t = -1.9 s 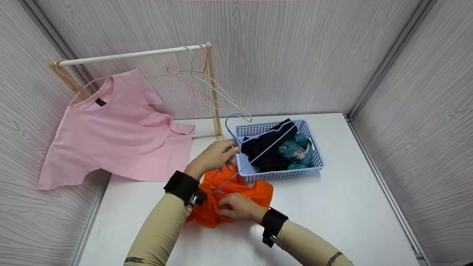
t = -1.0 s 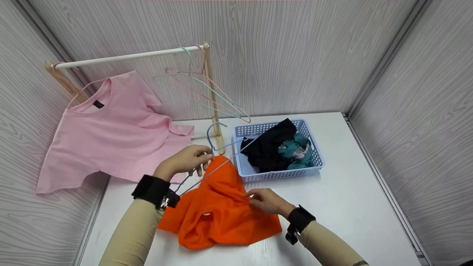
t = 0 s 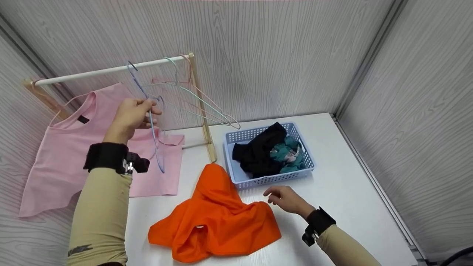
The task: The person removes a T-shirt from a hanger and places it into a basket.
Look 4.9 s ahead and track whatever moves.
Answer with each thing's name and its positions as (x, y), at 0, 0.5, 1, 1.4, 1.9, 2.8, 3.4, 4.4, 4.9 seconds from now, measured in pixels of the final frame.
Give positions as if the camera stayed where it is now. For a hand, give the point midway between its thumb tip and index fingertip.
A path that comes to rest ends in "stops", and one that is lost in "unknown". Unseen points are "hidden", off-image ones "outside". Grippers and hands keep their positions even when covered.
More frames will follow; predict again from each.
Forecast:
orange T-shirt: (215, 219) (215, 219) (216, 217) (211, 217) (211, 218) (239, 196) (254, 151) (253, 159) (253, 158)
blue wire hanger: (152, 118) (168, 103) (173, 102) (171, 98) stops
left hand: (152, 99) (165, 89) (166, 99) (160, 144) (167, 169) (163, 173) (159, 175) (168, 180) (147, 164)
right hand: (264, 193) (263, 195) (253, 202) (232, 204) (218, 223) (248, 175) (261, 140) (242, 173) (245, 170)

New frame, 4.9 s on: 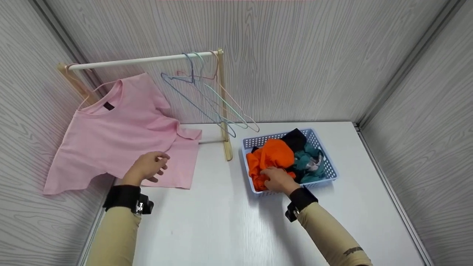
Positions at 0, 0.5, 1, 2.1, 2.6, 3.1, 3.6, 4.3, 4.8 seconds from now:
pink T-shirt: (126, 137) (126, 137) (133, 132) (156, 136) (153, 134) (145, 141) (141, 152) (159, 167) (209, 168)
pink wire hanger: (102, 88) (102, 88) (104, 89) (143, 93) (132, 86) (123, 95) (127, 120) (163, 144) (214, 146)
left hand: (165, 156) (117, 128) (79, 126) (123, 107) (112, 104) (98, 115) (94, 131) (130, 140) (182, 133)
right hand: (260, 173) (260, 183) (264, 186) (263, 196) (264, 197) (262, 199) (264, 200) (261, 189) (265, 161)

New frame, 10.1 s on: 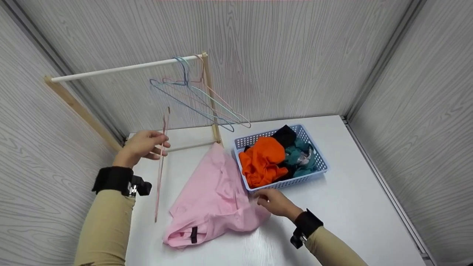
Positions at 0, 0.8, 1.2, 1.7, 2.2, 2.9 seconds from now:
pink T-shirt: (212, 201) (212, 201) (212, 201) (212, 201) (223, 213) (222, 216)
pink wire hanger: (162, 159) (168, 105) (174, 108) (178, 99) stops
left hand: (164, 134) (161, 80) (166, 91) (171, 140) (186, 178) (187, 184)
right hand: (253, 196) (258, 195) (253, 198) (232, 212) (255, 216) (235, 211)

